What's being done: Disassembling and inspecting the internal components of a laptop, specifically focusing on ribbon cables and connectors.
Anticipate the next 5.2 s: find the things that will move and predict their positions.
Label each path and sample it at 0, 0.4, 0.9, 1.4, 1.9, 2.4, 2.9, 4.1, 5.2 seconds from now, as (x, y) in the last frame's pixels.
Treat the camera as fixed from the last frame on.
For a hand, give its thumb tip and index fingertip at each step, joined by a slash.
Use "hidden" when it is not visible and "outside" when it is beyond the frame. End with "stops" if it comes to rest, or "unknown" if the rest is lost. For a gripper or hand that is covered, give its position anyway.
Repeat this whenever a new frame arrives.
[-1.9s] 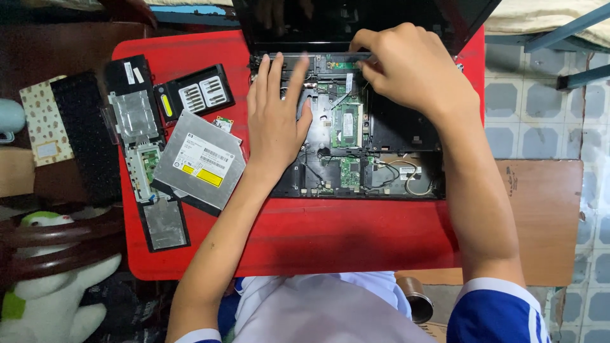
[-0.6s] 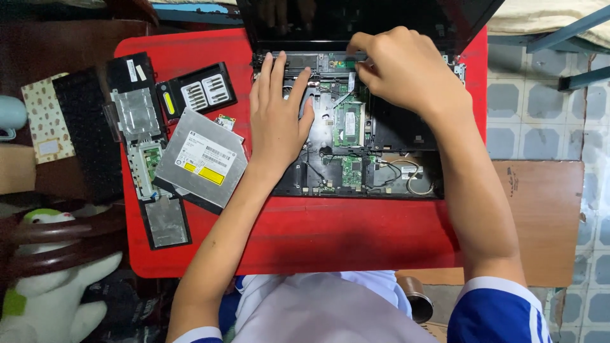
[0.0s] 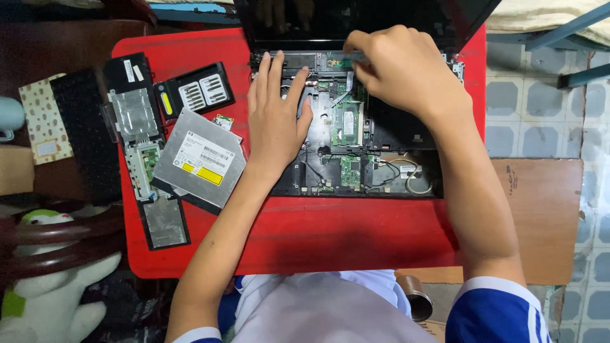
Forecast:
right hand: (363, 64)/(355, 51) (363, 63)/(358, 46) (363, 65)/(357, 49) (362, 64)/(356, 51) (365, 63)/(355, 50) (365, 62)/(357, 53) (362, 62)/(356, 56) (362, 62)/(355, 53) (362, 60)/(352, 36)

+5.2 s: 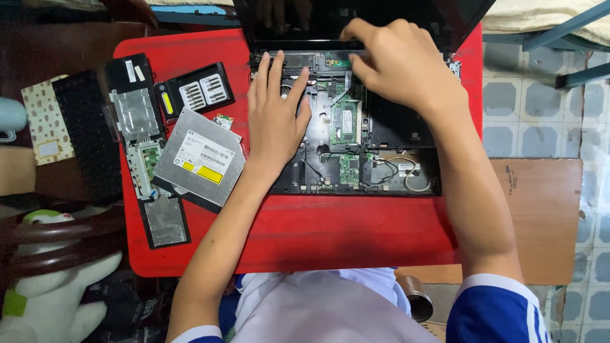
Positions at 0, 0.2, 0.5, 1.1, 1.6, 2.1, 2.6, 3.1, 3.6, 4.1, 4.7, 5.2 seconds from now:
left hand: (303, 95)/(304, 64) (303, 95)/(295, 56) (303, 95)/(291, 51) (304, 94)/(297, 60) (304, 95)/(300, 61) (304, 95)/(295, 60) (304, 94)/(293, 56) (304, 95)/(301, 57) (305, 94)/(298, 55) (305, 91)/(298, 58) stops
right hand: (359, 59)/(349, 36) (363, 60)/(352, 39) (361, 57)/(354, 37) (365, 59)/(355, 40) (365, 53)/(357, 35) (373, 58)/(367, 42) (375, 60)/(363, 41) (374, 58)/(366, 44) (374, 59)/(361, 46) (371, 50)/(368, 42) (370, 60)/(348, 38) (359, 36)/(369, 34)

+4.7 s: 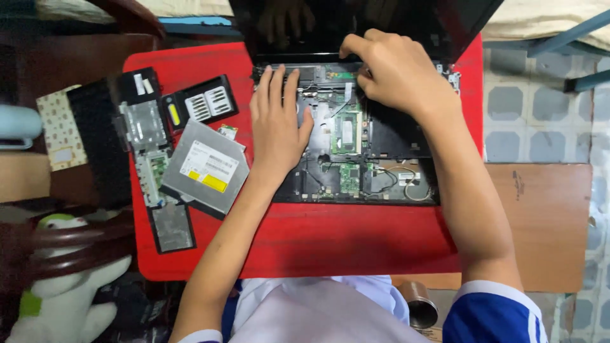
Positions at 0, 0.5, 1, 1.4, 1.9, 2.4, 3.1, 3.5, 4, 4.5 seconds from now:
left hand: (305, 104)/(296, 72) (305, 104)/(296, 73) (305, 104)/(297, 75) (303, 105)/(298, 74) (326, 105)/(329, 78) (329, 107)/(329, 82) (329, 112)/(327, 80) stops
right hand: (368, 73)/(347, 52) (358, 50)/(368, 46) (360, 51)/(356, 42) (362, 65)/(349, 41) (380, 91)/(376, 83) (390, 97)/(384, 89) (366, 126)/(359, 106) (370, 119)/(368, 111) (372, 117)/(370, 116) (374, 121)/(367, 106)

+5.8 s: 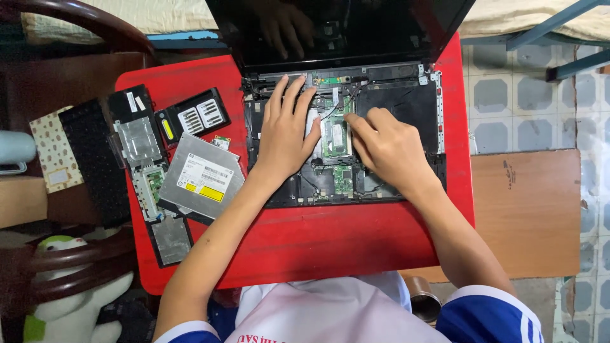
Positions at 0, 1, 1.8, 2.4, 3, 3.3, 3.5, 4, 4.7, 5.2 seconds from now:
right hand: (356, 126)/(351, 121) (359, 124)/(351, 110) (360, 129)/(352, 114) (364, 124)/(358, 98) (365, 124)/(364, 100) (355, 123)/(351, 104) (358, 124)/(349, 107) (360, 128)/(353, 114) (355, 133)/(348, 118) (355, 134)/(345, 118)

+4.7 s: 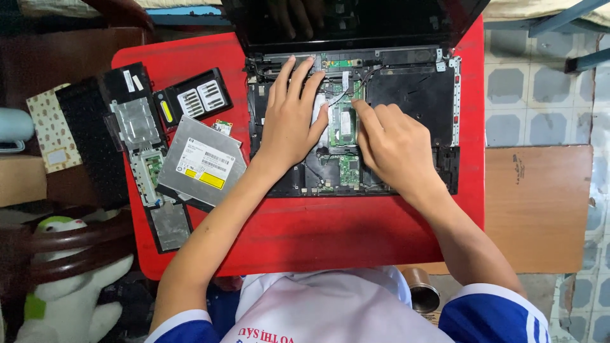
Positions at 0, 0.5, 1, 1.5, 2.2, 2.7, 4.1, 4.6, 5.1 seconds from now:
right hand: (365, 121)/(358, 104) (365, 122)/(355, 105) (366, 116)/(358, 98) (370, 114)/(366, 100) (369, 112)/(367, 96) (367, 117)/(360, 105) (364, 140)/(359, 135) (363, 147)/(361, 140) (363, 148)/(360, 141)

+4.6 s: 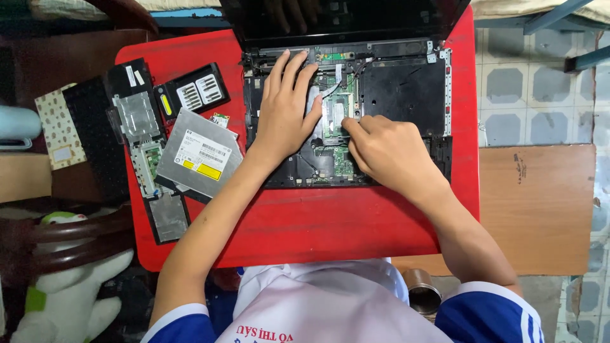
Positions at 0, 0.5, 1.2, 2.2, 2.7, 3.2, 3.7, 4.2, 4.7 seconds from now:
small white screwdriver: hidden hidden hidden (359, 114) (358, 109) (358, 108) (365, 104) (370, 114) (309, 116)
left hand: (318, 94)/(315, 67) (318, 95)/(315, 67) (319, 95)/(315, 68) (258, 91)/(255, 69) (248, 95)/(247, 79) (277, 121)/(287, 116) (273, 110)/(285, 102) (207, 81)/(218, 79) (206, 83)/(213, 77)
right hand: (356, 136)/(355, 130) (356, 136)/(353, 130) (358, 138)/(350, 124) (356, 119)/(351, 100) (356, 112)/(357, 102) (357, 110)/(355, 101) (361, 109)/(358, 100) (360, 110)/(355, 96) (296, 117)/(284, 106)

